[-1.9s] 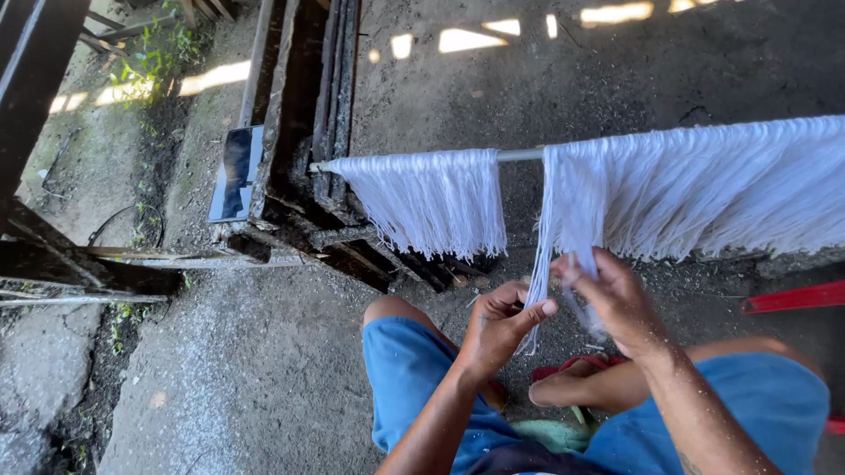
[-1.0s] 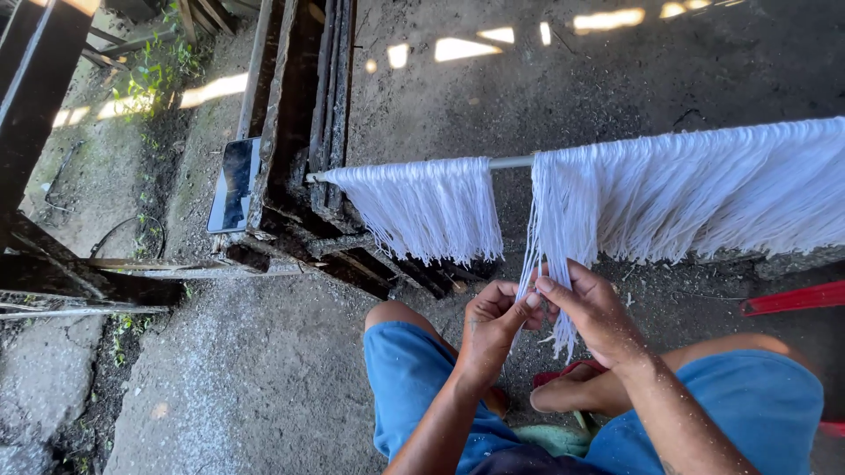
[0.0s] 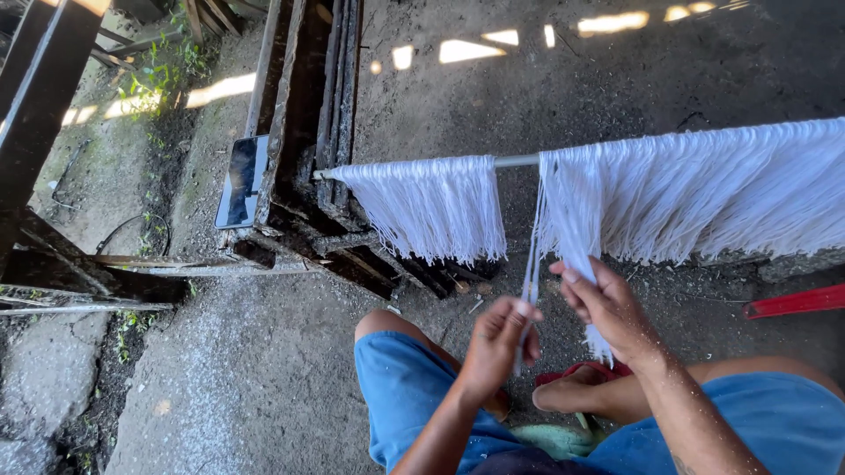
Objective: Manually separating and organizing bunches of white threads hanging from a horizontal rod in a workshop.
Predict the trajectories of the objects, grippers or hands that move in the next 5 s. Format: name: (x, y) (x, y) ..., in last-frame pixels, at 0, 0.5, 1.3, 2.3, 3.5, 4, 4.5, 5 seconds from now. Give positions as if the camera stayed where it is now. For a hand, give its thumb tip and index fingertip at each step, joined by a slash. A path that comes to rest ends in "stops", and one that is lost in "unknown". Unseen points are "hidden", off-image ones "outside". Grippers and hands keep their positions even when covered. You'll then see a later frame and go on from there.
small bunch of white threads: (570, 240) (558, 213) (515, 210) (530, 240) (516, 239) (534, 244) stops
left hand: (528, 308)/(539, 320) (471, 200)/(472, 185) (485, 175)/(476, 154) (529, 233)/(528, 228) (517, 268)/(515, 271) (518, 272)/(514, 271) (540, 258)/(531, 258) (518, 294)/(519, 303)
right hand: (567, 274)/(550, 271) (548, 298)/(551, 293) (508, 172)/(503, 187) (524, 308)/(537, 358) (570, 251)/(555, 247) (565, 253)/(560, 256) (533, 258)/(532, 262) (575, 249)/(562, 251)

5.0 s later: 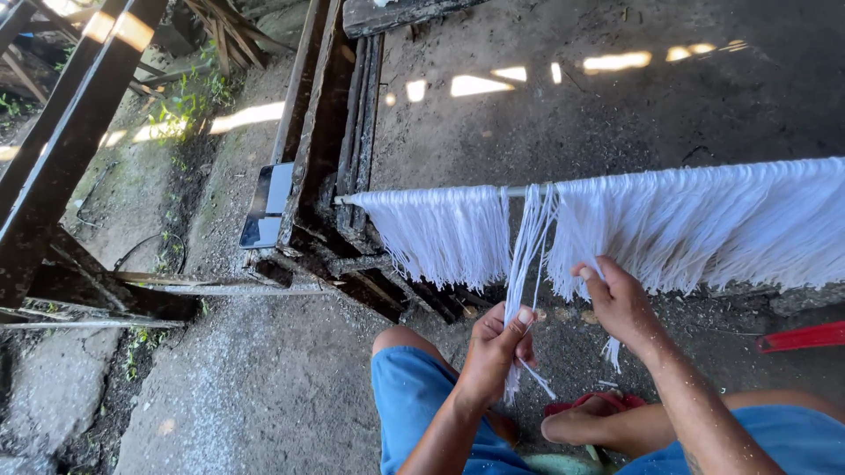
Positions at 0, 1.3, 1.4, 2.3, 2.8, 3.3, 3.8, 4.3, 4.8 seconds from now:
small bunch of white threads: (544, 264) (545, 260) (542, 257) (555, 264) (560, 259) (570, 240) (519, 235) (541, 264) (545, 271)
left hand: (530, 314)/(531, 324) (539, 303)/(537, 314) (540, 299)/(541, 308) (520, 299)/(520, 301) (540, 335)/(553, 351) (487, 240)/(486, 226) (482, 197)/(487, 174) (500, 222)/(505, 196) (547, 283)/(537, 297)
right hand: (585, 272)/(572, 275) (551, 259)/(537, 275) (531, 274)/(529, 280) (544, 283)/(540, 286) (558, 290)/(536, 286) (569, 325)/(566, 319) (529, 198)/(529, 193) (539, 305)/(528, 321) (571, 355)/(565, 334)

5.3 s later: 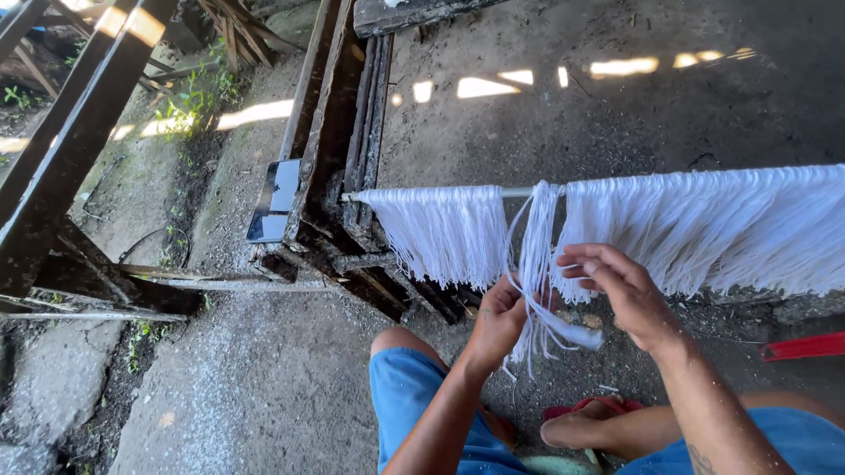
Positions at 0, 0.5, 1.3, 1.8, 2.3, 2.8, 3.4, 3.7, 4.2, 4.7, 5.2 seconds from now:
small bunch of white threads: (536, 267) (543, 263) (550, 267) (552, 267) (559, 266) (550, 272) (563, 266) (561, 270) (566, 245) (527, 236) (536, 244)
left hand: (546, 288)/(551, 287) (531, 281)/(538, 288) (542, 305)/(539, 310) (530, 289)/(533, 300) (543, 309)/(538, 314) (554, 323)/(545, 325) (530, 301)/(531, 303) (534, 296)/(548, 303) (505, 292)/(506, 291) (483, 193)/(486, 177) (506, 198)/(484, 181)
right hand: (586, 262)/(564, 248) (545, 260)/(554, 268) (580, 273)/(578, 279) (547, 281)/(549, 287) (568, 291)/(572, 294) (535, 296)/(537, 301) (550, 298)/(554, 298) (558, 324)/(543, 322) (552, 335)/(553, 352) (540, 198)/(544, 190) (543, 196)/(533, 195)

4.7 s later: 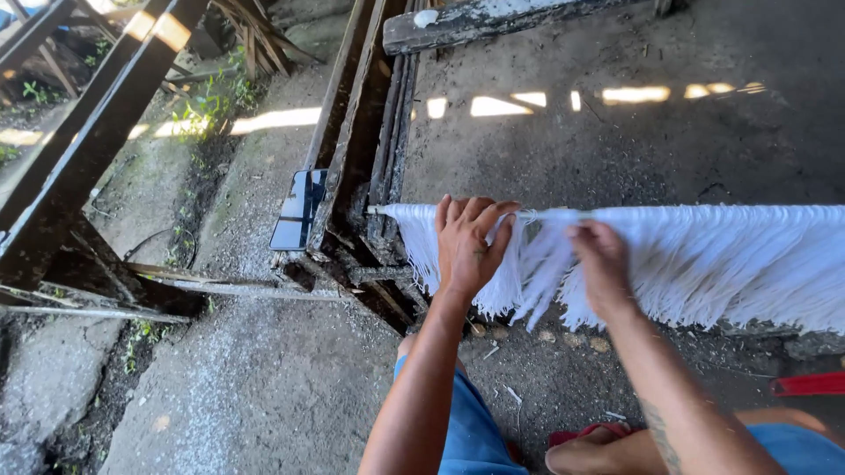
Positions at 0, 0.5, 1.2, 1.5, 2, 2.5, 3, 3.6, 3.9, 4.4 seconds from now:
small bunch of white threads: (552, 264) (562, 273) (589, 261) (572, 269) (582, 299) (577, 313) (580, 306) (584, 305) (578, 301) (573, 301)
left hand: (513, 220)/(517, 204) (537, 227)/(515, 208) (540, 227)/(520, 202) (510, 230)/(514, 207) (595, 300)/(591, 310) (597, 336)/(592, 343) (581, 325)/(580, 335) (585, 327)/(579, 328) (576, 323)/(572, 334) (563, 319)/(562, 331)
right hand: (568, 228)/(571, 220) (572, 226)/(560, 224) (568, 230)/(566, 224) (577, 232)/(562, 228) (569, 368)/(552, 391) (598, 318)/(583, 307) (581, 327)/(587, 334) (607, 320)/(600, 321) (615, 309)/(609, 312) (573, 303)/(576, 307)

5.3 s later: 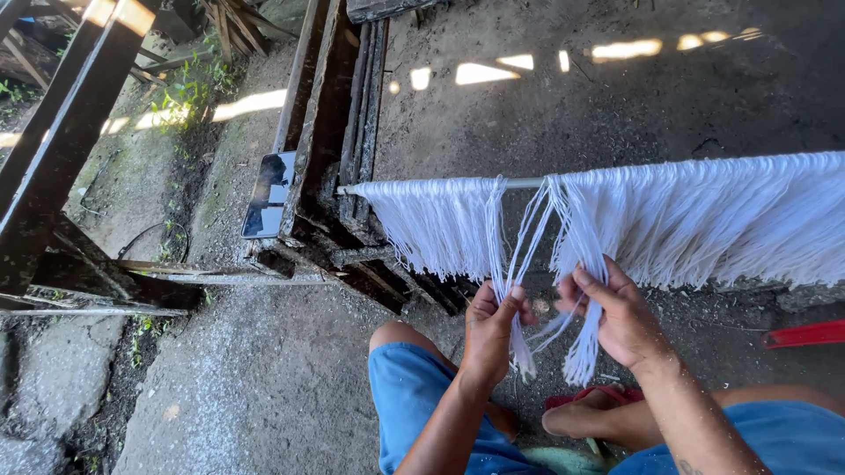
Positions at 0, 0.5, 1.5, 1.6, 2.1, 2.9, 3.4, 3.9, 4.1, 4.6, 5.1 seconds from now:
small bunch of white threads: (574, 261) (568, 259) (589, 258) (591, 258) (553, 257) (584, 257) (586, 258) (581, 258) (584, 258) (570, 259) (568, 263)
left hand: (520, 289)/(520, 293) (527, 289)/(527, 292) (507, 288)/(510, 292) (511, 294)/(513, 299) (549, 317)/(539, 326) (521, 308)/(519, 304) (524, 304)/(518, 305) (548, 300)/(542, 301) (544, 300)/(537, 300) (547, 305)/(547, 314) (557, 349)/(569, 371)
right hand: (573, 272)/(572, 271) (554, 278)/(555, 280) (589, 273)/(585, 271) (583, 276)/(576, 274) (544, 268)/(529, 270) (570, 274)/(573, 284) (571, 273)/(576, 281) (561, 282)/(566, 288) (568, 283)/(570, 290) (544, 283)/(544, 290) (560, 291)/(561, 304)

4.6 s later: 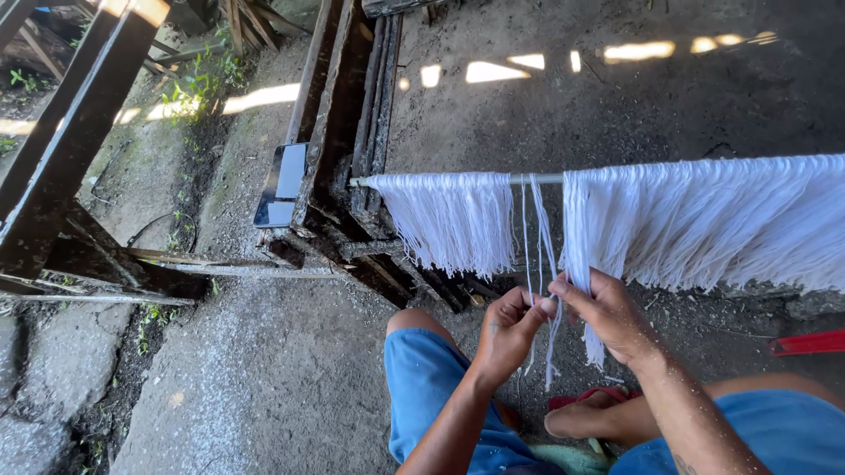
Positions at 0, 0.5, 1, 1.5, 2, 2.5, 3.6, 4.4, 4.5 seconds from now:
small bunch of white threads: (578, 257) (577, 261) (622, 241) (589, 226) (566, 226) (567, 255) (568, 267) stops
left hand: (555, 302)/(554, 311) (563, 347)/(574, 369) (481, 196)/(482, 195) (482, 183)/(488, 163) (499, 190)/(486, 171) (503, 187)/(486, 168) (538, 295)/(544, 306) (533, 310)/(541, 325) (529, 306)/(540, 313)
right hand: (551, 281)/(551, 287) (567, 289)/(568, 302) (619, 304)/(617, 315) (518, 233)/(523, 218) (573, 188)/(562, 190) (558, 324)/(546, 340) (574, 287)/(577, 294) (558, 306)/(557, 309) (572, 305)/(570, 303)

